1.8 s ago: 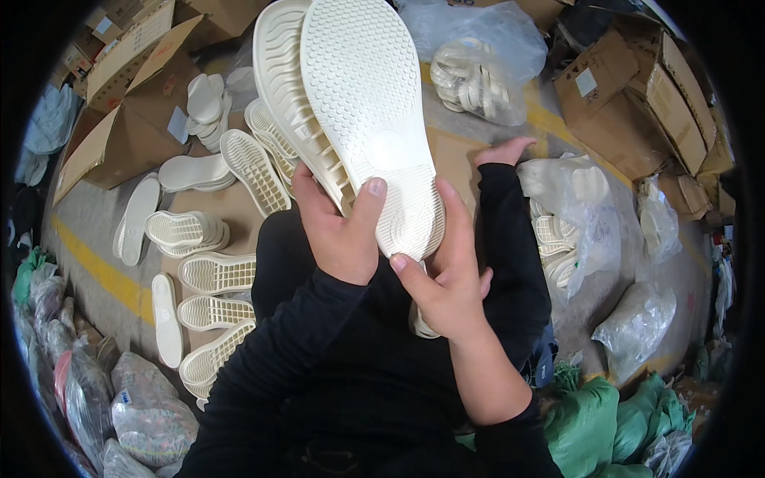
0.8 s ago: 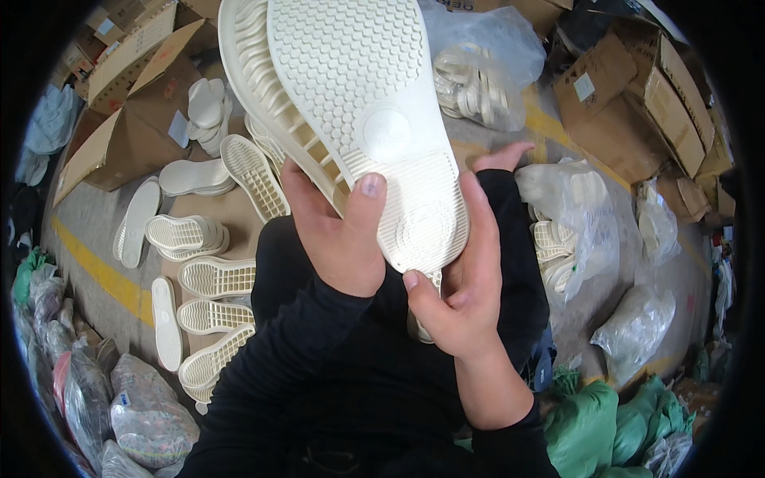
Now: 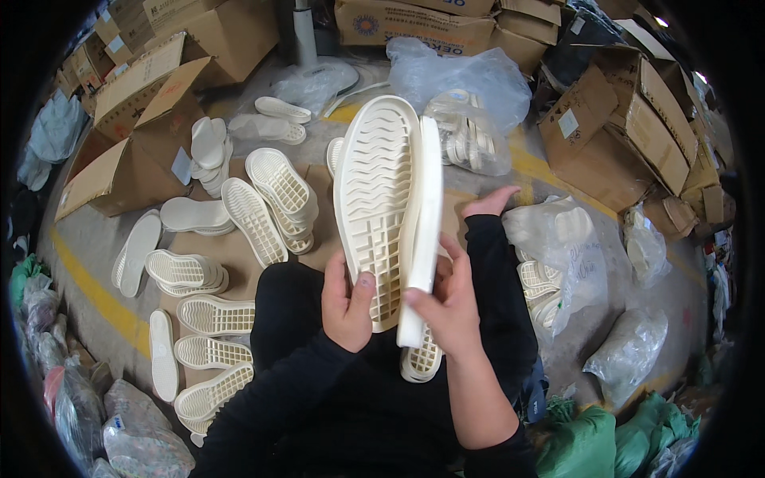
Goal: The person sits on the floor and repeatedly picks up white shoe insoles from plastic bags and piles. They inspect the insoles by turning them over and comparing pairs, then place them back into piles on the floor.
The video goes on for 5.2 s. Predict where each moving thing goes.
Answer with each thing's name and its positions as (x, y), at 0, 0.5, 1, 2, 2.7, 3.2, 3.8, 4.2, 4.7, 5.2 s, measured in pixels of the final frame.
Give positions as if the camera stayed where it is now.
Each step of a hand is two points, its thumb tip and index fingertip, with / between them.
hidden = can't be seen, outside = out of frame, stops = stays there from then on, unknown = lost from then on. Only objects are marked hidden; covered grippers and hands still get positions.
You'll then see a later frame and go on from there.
white shoe sole: (422, 227) (481, 244) (409, 321) (389, 260) (437, 215) (439, 217) (439, 218) (427, 197) (427, 208) (430, 209)
white shoe sole: (374, 209) (376, 287) (388, 301) (369, 249) (421, 198) (416, 208) (416, 206) (413, 196) stops
left hand: (367, 274)/(360, 242) (358, 292)/(367, 272) (397, 331)/(396, 312) (387, 277)/(379, 253) (414, 229)/(410, 204) (420, 257)/(417, 219) (418, 262)/(418, 222) (413, 241)/(406, 203) (409, 253)/(405, 216) (416, 255)/(413, 219)
right hand: (413, 289)/(442, 239) (475, 282)/(475, 260) (465, 304)/(456, 272) (512, 302)/(514, 294) (501, 319)/(502, 314) (502, 318)/(502, 316) unknown

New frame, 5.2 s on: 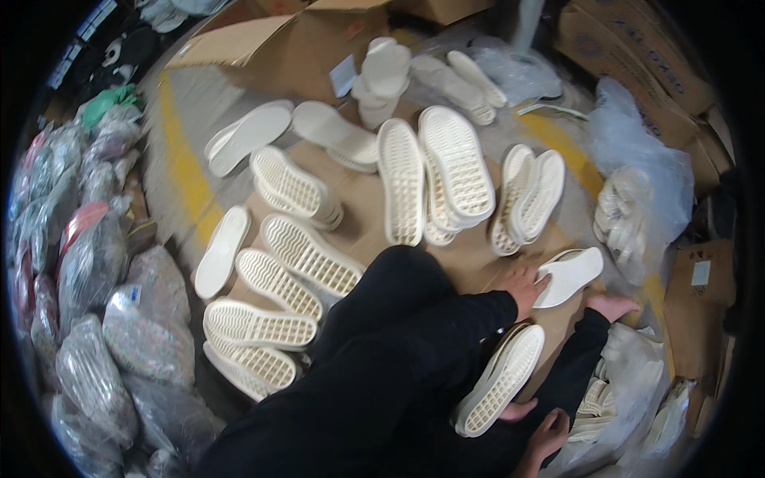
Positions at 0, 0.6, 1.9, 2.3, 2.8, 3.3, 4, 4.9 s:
white shoe sole: (568, 277) (559, 275) (559, 275) (559, 275) (559, 275) (562, 277) (585, 292) (558, 332)
left hand: (529, 311)/(548, 276) (488, 277)/(493, 263) (481, 317)/(478, 305) (478, 316)/(475, 304) (479, 315)/(477, 302) (516, 301)/(532, 260) (575, 311)/(579, 262) (496, 338)/(521, 309)
right hand: (557, 412)/(558, 411) (546, 413)/(547, 412) (547, 410)/(548, 410) (547, 411)/(548, 410) (547, 411)/(549, 409) (547, 411)/(547, 410) (545, 410)/(546, 409) (566, 395)/(566, 383)

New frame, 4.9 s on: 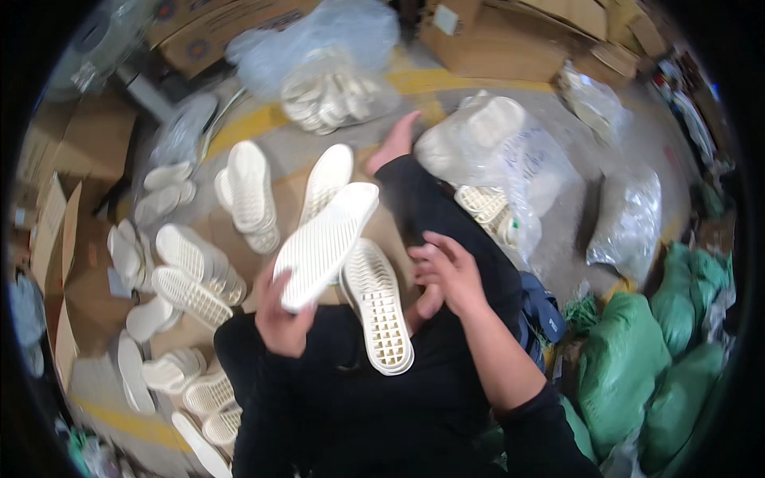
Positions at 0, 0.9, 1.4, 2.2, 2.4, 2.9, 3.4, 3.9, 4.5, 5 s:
white shoe sole: (326, 245) (391, 287) (392, 290) (393, 286) (396, 286) (394, 287) (303, 265) (195, 273) (351, 332) (363, 335)
left hand: (310, 304)/(290, 271) (321, 367)/(305, 333) (319, 367)/(304, 337) (327, 365)/(310, 336) (329, 366)/(313, 335) (331, 367)/(315, 335) (337, 314)/(322, 275) (296, 334)/(262, 284) (356, 378)/(351, 333) (357, 384)/(353, 336)
right hand: (427, 247)/(426, 237) (406, 261)/(415, 204) (405, 264)/(415, 204) (413, 251)/(420, 205) (419, 247)/(422, 205) (422, 240)/(423, 205) (370, 386)/(411, 294) outside (413, 259)/(405, 210) (438, 270)/(427, 225)

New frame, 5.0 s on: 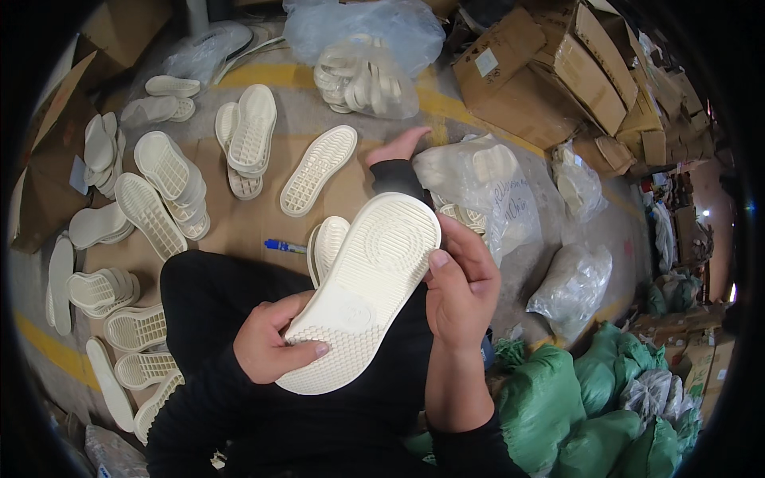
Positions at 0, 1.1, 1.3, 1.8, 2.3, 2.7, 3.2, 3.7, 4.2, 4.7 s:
white shoe sole: (362, 293) (315, 216) (317, 163) stops
white shoe sole: (332, 243) (332, 243) (332, 243) (332, 243) (332, 243) (332, 243) (304, 299) (357, 235) (425, 243) (395, 231)
white shoe sole: (97, 289) (97, 289) (97, 289) (97, 289) (97, 289) (97, 289) (98, 288) (82, 288) (301, 214) (300, 253)
left hand: (325, 347)/(332, 298) (299, 229)/(299, 202) (288, 188)/(287, 164) (278, 281)/(277, 274) (297, 283)/(288, 280) (282, 289)/(278, 285) (109, 292)/(125, 303) (114, 331)/(104, 316) (280, 241)/(284, 208) (284, 287)/(285, 246)
right hand: (439, 256)/(440, 217) (442, 267)/(449, 256) (449, 262)/(454, 255) (482, 215)/(485, 214) (480, 208)/(483, 213) (450, 237)/(450, 253) (391, 278)/(397, 282) (412, 250)/(393, 239) (416, 250)/(383, 225) (402, 257)/(397, 232)

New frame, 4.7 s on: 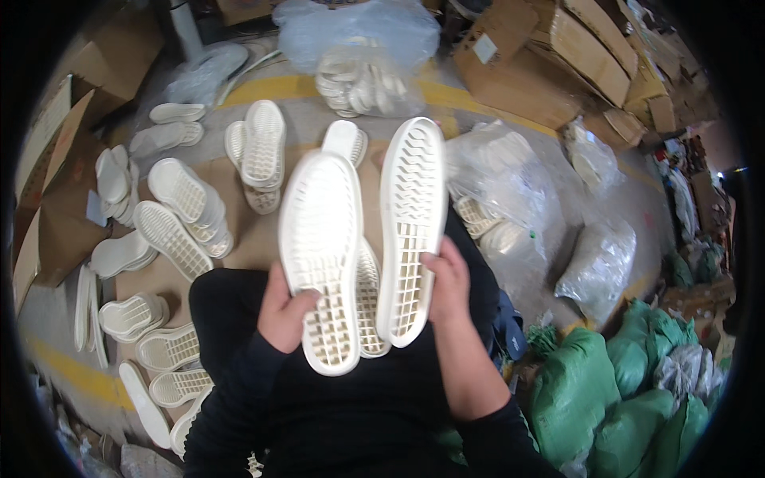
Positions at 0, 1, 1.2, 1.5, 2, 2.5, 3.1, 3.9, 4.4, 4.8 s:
white shoe sole: (412, 231) (337, 163) (329, 164) (329, 164) (329, 164) (329, 164) (329, 164) hidden hidden hidden
white shoe sole: (369, 299) (369, 299) (371, 292) (374, 286) (417, 253) (451, 228) (364, 276) (326, 162) (320, 156) (320, 156)
white shoe sole: (323, 261) (315, 147) (310, 170) (310, 170) (310, 170) (310, 170) (310, 170) hidden hidden hidden
white shoe sole: (129, 315) (129, 315) (129, 315) (129, 315) (119, 295) (374, 238) (405, 217) (356, 124) (348, 131) (348, 131)
left hand: (311, 296)/(308, 256) (319, 189)/(306, 172) (190, 261)/(189, 266) (142, 311)/(153, 327) (150, 340)/(134, 323) (345, 244)/(355, 228) (352, 258)/(368, 239) (302, 163)/(290, 147) (305, 287)/(303, 279) (326, 271)/(328, 270)
right hand: (424, 255)/(417, 230) (389, 302)/(394, 292) (389, 294)/(396, 291) (400, 291)/(401, 284) (438, 267)/(425, 252) (475, 264)/(465, 235) (416, 285)/(404, 267) (491, 207)/(484, 213) (478, 247)/(502, 245) (479, 232)/(510, 236)

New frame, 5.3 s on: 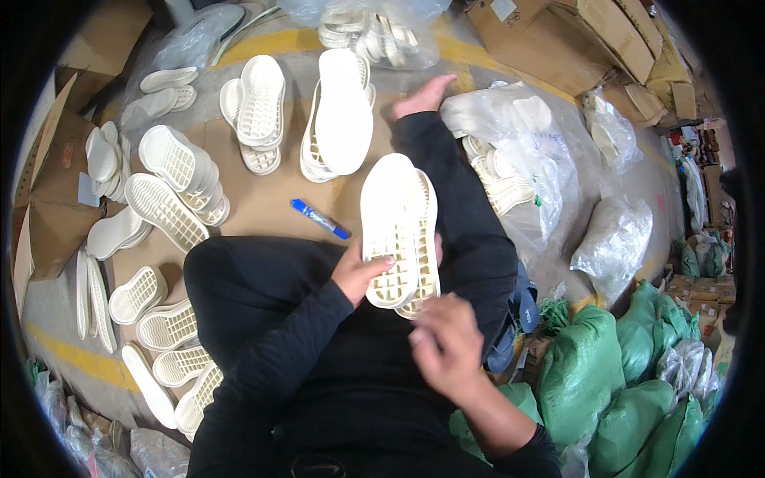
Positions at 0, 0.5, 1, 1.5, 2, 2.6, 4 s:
white shoe sole: (343, 110) (343, 110) (343, 110) (343, 110) (348, 100) (300, 84) (311, 106)
white shoe sole: (363, 74) (363, 74) (363, 74) (363, 74) (358, 68) (313, 72) (347, 79)
pair of white shoe soles: (398, 234) (369, 238) (381, 225) (332, 273) (344, 277) (345, 279) (375, 283)
left hand: (393, 260)/(388, 231) (358, 301)/(343, 260) (322, 272)/(342, 250) (311, 305)/(310, 271) (330, 291)/(328, 264) (337, 295)/(330, 267) (353, 316)/(353, 264)
right hand: (415, 331)/(417, 313) (398, 284)/(392, 267) (408, 288)/(408, 260) (419, 184)/(411, 183) (361, 95)/(371, 86) (278, 108)/(285, 95) (439, 248)/(442, 228)

